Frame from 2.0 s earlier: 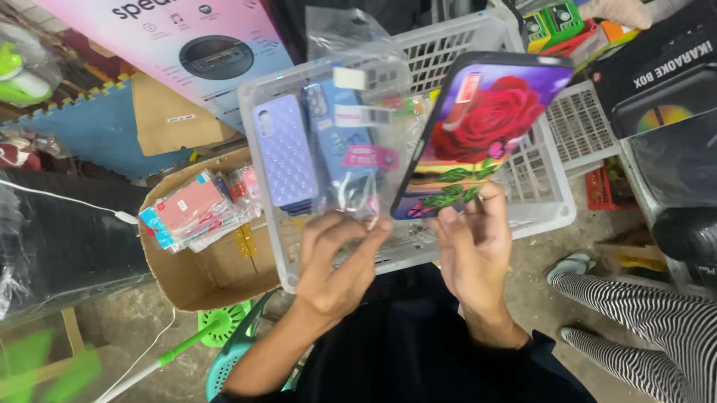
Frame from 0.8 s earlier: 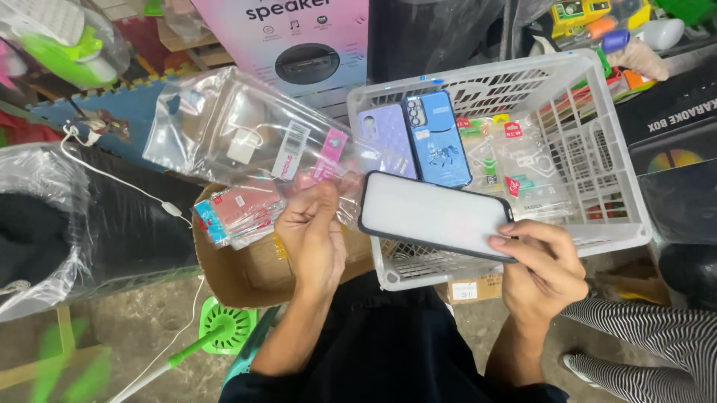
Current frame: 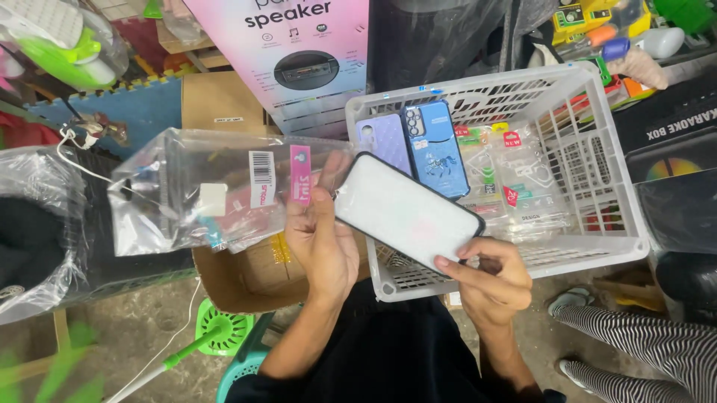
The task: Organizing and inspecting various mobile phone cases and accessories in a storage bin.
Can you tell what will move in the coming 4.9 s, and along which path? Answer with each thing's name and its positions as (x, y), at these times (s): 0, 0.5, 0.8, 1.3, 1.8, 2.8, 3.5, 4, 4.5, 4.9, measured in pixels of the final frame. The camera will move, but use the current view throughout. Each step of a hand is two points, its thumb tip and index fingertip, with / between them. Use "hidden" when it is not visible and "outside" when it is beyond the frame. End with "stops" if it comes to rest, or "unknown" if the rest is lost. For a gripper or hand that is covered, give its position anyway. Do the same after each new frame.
red rose print phone case: (408, 214) (390, 218) (355, 205) (366, 204) (336, 216) (256, 265) (331, 179) (330, 179) (318, 181) (318, 181)
clear bag with pink label and barcode: (230, 190) (253, 157) (302, 172) (358, 199) (326, 201) (245, 270) (325, 180) (325, 180) (314, 181) (314, 181)
left hand: (318, 194)/(320, 168) (318, 194)/(359, 157) (357, 211)/(391, 184) (388, 262)/(406, 242) (345, 281)/(325, 215) (271, 286)/(271, 256) (340, 187)/(337, 182) (333, 187)/(343, 189) (345, 210)/(349, 193) (422, 225)/(432, 199)
right hand: (448, 261)/(448, 257) (430, 266)/(425, 260) (422, 265)/(407, 253) (402, 268)/(425, 224) (376, 272)/(380, 260) (296, 273)/(272, 257) (309, 284)/(299, 272) (323, 284)/(315, 272) (439, 222)/(457, 188) (453, 213)/(468, 180)

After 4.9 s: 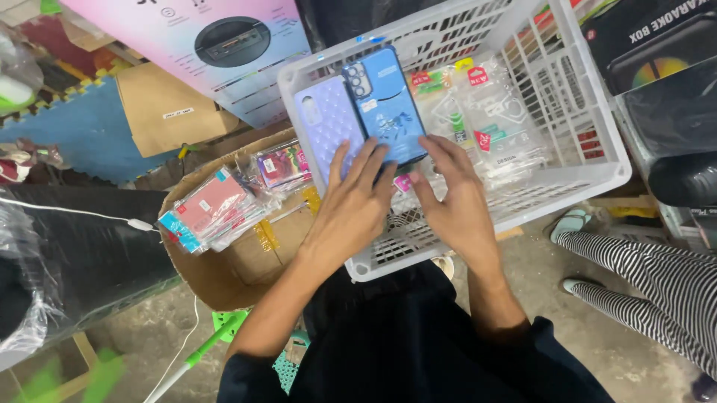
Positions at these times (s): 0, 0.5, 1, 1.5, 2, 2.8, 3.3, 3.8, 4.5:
blue phone case with horse design: (385, 106) (397, 104) (566, 76) (575, 77) (573, 78) (430, 150) (392, 180) (363, 170) (362, 174)
clear printed bag with pink hang tab: hidden hidden hidden hidden hidden (261, 68) (219, 93) (181, 154) (180, 181)
left hand: (385, 193)/(390, 164) (413, 183)/(414, 177) (454, 177)/(478, 146) (440, 179)/(469, 153) (458, 159)/(453, 141) (345, 176)/(336, 164) (305, 179)/(295, 176) (299, 177)/(229, 178) (280, 179)/(245, 162)
right hand: (415, 174)/(424, 137) (449, 148)/(438, 130) (596, 136)/(604, 123) (606, 138)/(615, 125) (602, 141)/(610, 129) (513, 184)/(508, 170) (456, 187)/(450, 173) (409, 210)/(411, 195) (409, 213)/(409, 198)

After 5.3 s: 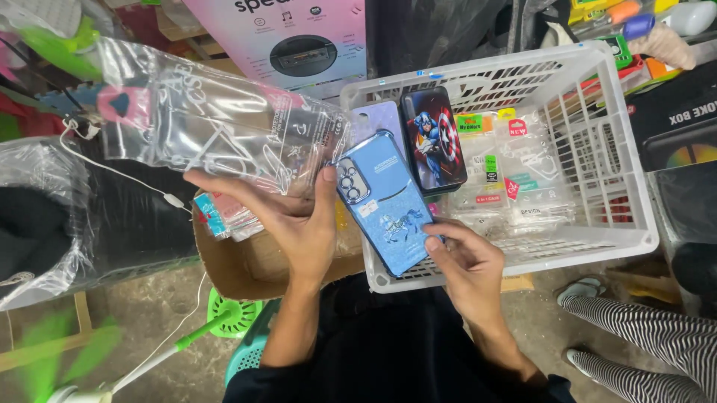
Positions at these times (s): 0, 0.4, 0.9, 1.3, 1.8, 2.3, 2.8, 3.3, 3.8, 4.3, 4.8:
blue phone case with horse design: (385, 204) (375, 205) (366, 228) (395, 201) (372, 211) (332, 200) (287, 223) (241, 255) (283, 221) (315, 165) (316, 159)
clear printed bag with pink hang tab: (222, 121) (219, 110) (227, 113) (358, 137) (334, 166) (320, 192) (278, 201) (240, 241) (287, 214) (313, 166) (313, 160)
left hand: (327, 172)/(204, 181) (328, 162)/(190, 174) (341, 203)/(336, 110) (419, 248)/(436, 184) (350, 200)/(371, 143) (366, 236)/(356, 171) (308, 259)/(299, 221) (241, 282)/(244, 253) (270, 252)/(257, 228) (295, 168)/(289, 151) (292, 162)/(286, 147)
right hand: (430, 247)/(430, 232) (415, 252)/(417, 239) (414, 263)/(411, 249) (433, 248)/(434, 231) (411, 264)/(434, 218) (415, 269)/(422, 218) (316, 278)/(317, 265) (245, 282)/(256, 251) (287, 252)/(303, 236) (279, 278)/(284, 254) (344, 255)/(344, 242)

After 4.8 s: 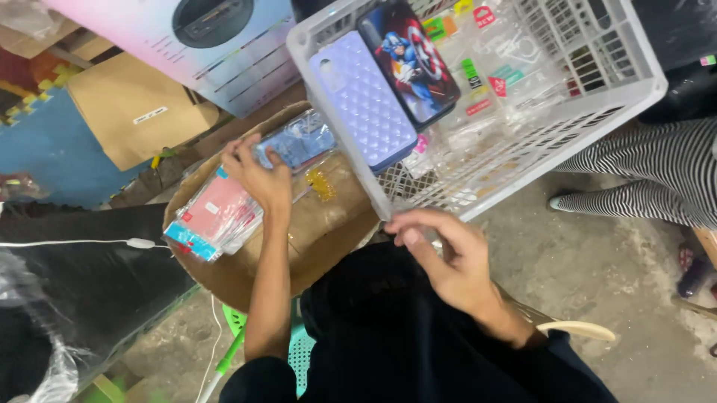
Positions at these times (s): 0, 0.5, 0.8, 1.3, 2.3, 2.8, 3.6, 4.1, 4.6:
blue phone case with horse design: (298, 141) (282, 164) stops
clear printed bag with pink hang tab: (295, 143) (275, 167) stops
Captain America phone case: (409, 62) (409, 62) (409, 62) (412, 61) (516, 34) (515, 31) (477, 61) (455, 81) (371, 131)
glass screen protector with red tab: hidden hidden hidden hidden (430, 63) (444, 56) (466, 56) (469, 75) (385, 126)
left hand: (273, 155)/(259, 141) (439, 168)/(440, 137) (461, 157)/(448, 134) (466, 155)/(461, 127) (434, 134)/(450, 81) (442, 142)/(460, 85) (484, 135)/(471, 95) (486, 148)/(474, 110) (428, 137)/(418, 122)
right hand: (407, 230)/(399, 217) (467, 119)/(479, 71) (462, 119)/(468, 70) (459, 123)/(445, 96) (555, 91)/(563, 52) (553, 90)/(559, 49) (523, 123)/(511, 77) (493, 141)/(484, 98) (468, 209)/(458, 149)

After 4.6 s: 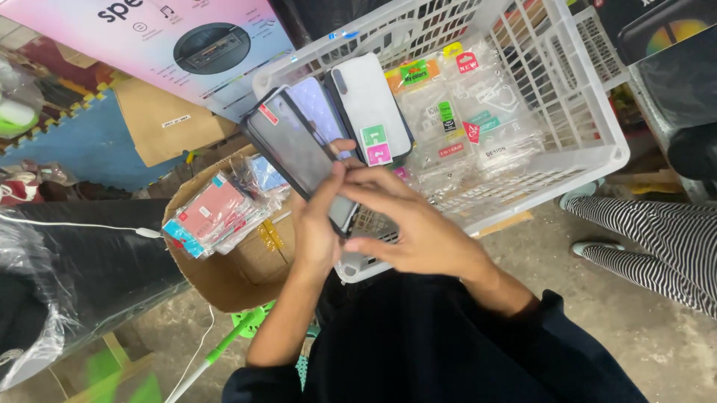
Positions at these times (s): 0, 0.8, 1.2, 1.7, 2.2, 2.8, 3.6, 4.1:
Captain America phone case: (300, 157) (296, 182) (298, 182) (294, 188) (312, 176) (397, 156) (614, 54) (618, 63)
glass screen protector with red tab: (305, 154) (297, 181) (299, 181) (292, 189) (306, 171) hidden hidden hidden
white sheet with wipe packets: (371, 109) (371, 109) (371, 109) (358, 111) (312, 168) (413, 151) (649, 43) (664, 50)
left hand: (339, 170)/(343, 154) (311, 191)/(313, 156) (318, 193)/(319, 162) (308, 209)/(313, 151) (315, 175)/(339, 145) (415, 163)/(411, 132) (462, 162)/(483, 129) (436, 172)/(467, 135)
right hand: (353, 241)/(339, 186) (384, 170)/(392, 127) (378, 169)/(379, 130) (376, 165)/(371, 143) (365, 216)/(353, 179) (433, 194)/(462, 124) (609, 111)/(645, 71) (623, 124)/(663, 82)

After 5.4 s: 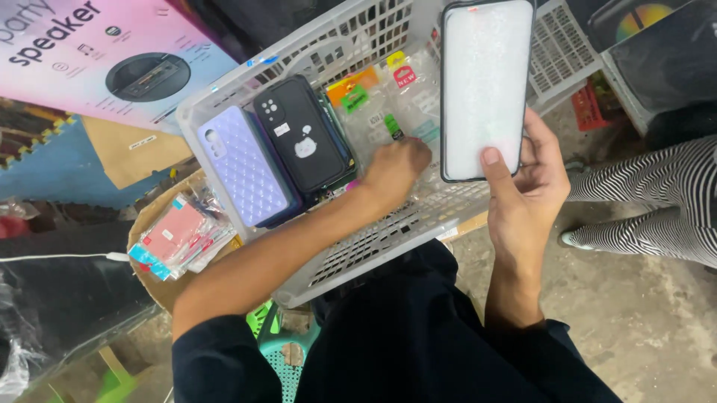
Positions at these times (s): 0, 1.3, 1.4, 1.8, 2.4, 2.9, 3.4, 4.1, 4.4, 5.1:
Captain America phone case: (485, 90) (274, 288) (267, 309) (254, 326) (288, 292) (285, 246) (288, 233) (263, 245) (263, 243) (244, 268)
white sheet with wipe packets: (485, 92) hidden hidden hidden (284, 295) (285, 246) (288, 233) (263, 245) (263, 243) (244, 268)
clear bag with mint green hang tab: hidden (217, 195) (223, 199) (200, 202) (153, 230) (113, 219) (101, 224) (111, 208) (101, 209) (61, 218)
left hand: (406, 171)/(417, 163) (194, 243)/(218, 234) (189, 247)/(213, 239) (214, 253)/(202, 238) (188, 287)/(158, 245) (181, 264)/(154, 242) (186, 294)/(150, 263) (161, 275)/(117, 258) (174, 267)/(127, 247) (173, 259)/(212, 219)
right hand: (487, 150)/(522, 107) (328, 253)/(294, 255) (333, 261)/(289, 269) (302, 294)/(259, 307) (329, 262)/(309, 254) (323, 254)/(318, 217) (324, 242)/(322, 204) (299, 265)/(306, 223) (298, 264)/(308, 223) (294, 276)/(296, 238)

